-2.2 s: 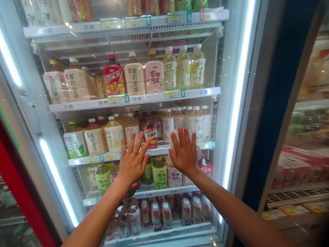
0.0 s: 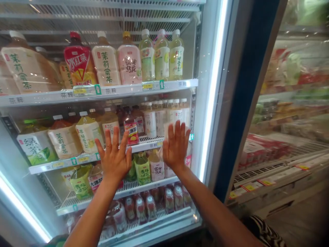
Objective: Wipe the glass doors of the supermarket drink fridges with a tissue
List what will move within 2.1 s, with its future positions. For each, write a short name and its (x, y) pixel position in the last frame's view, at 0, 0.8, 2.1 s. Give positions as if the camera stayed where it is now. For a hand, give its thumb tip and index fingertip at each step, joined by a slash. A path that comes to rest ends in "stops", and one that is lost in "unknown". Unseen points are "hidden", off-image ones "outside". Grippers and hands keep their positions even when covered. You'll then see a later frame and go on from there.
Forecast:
white tissue: (176, 143) (180, 128) (93, 82)
left hand: (131, 148)/(127, 132) (131, 148)/(128, 132) outside
right hand: (166, 140)/(172, 125) (171, 131)/(181, 114) (87, 93)/(82, 74)

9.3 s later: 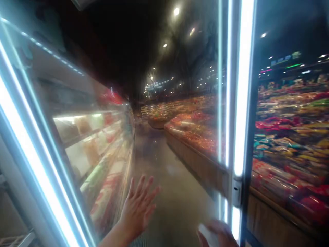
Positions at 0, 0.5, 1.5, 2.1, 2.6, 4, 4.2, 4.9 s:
white tissue: hidden (182, 120) (132, 133) (103, 101) (99, 114) (198, 132) (204, 88) (196, 144)
left hand: (150, 198)/(157, 183) (135, 157)/(138, 139) (96, 145)/(83, 127) (90, 154)/(62, 134) (109, 139)/(88, 116) (199, 136)/(205, 117) (207, 112)/(210, 92) (195, 152)/(202, 137)

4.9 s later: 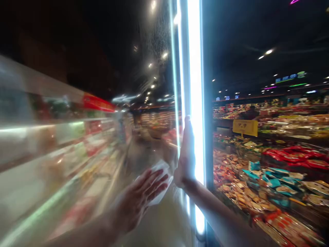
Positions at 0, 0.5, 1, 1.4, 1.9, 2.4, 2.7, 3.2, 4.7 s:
white tissue: (158, 181) (70, 211) outside outside outside (84, 212) (116, 231) (149, 219) outside
left hand: (156, 192)/(167, 171) (85, 217)/(82, 197) (28, 231)/(0, 217) outside outside/(22, 240) (88, 236)/(91, 214) (114, 239)/(125, 219) (148, 228)/(160, 213) (32, 234)/(10, 221)

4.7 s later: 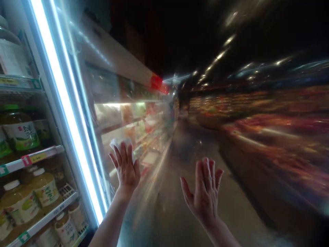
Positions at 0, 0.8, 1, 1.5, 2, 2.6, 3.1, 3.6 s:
white tissue: (121, 150) (107, 164) (114, 190) (140, 195) (194, 194) (234, 203) (200, 171) (162, 135)
left hand: (137, 167)/(131, 155) (120, 178)/(113, 168) (128, 191)/(120, 182) (151, 200)/(147, 187) (199, 213)/(206, 197) (227, 242)/(239, 216) (131, 192)/(134, 179) (132, 135)/(130, 110)
right hand: (184, 178)/(200, 166) (200, 182)/(217, 172) (200, 183)/(217, 173) (201, 194)/(213, 183) (232, 218)/(250, 205) (225, 240)/(239, 212) unknown

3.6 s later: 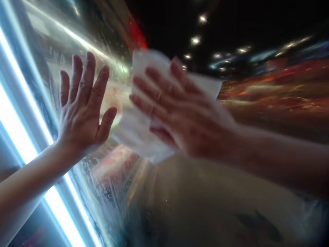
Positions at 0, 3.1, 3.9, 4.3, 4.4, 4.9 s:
white tissue: (162, 103) (161, 117) (239, 102) outside outside outside
left hand: (117, 117)/(106, 71) (122, 159)/(117, 142) (122, 158)/(116, 142) (195, 138)/(201, 108) (198, 139)/(205, 110) (198, 144)/(204, 116)
right hand: (153, 131)/(134, 103) (155, 151)/(132, 144) (205, 134)/(193, 114) (276, 119)/(311, 78) (278, 132)/(309, 97) (283, 143)/(306, 109)

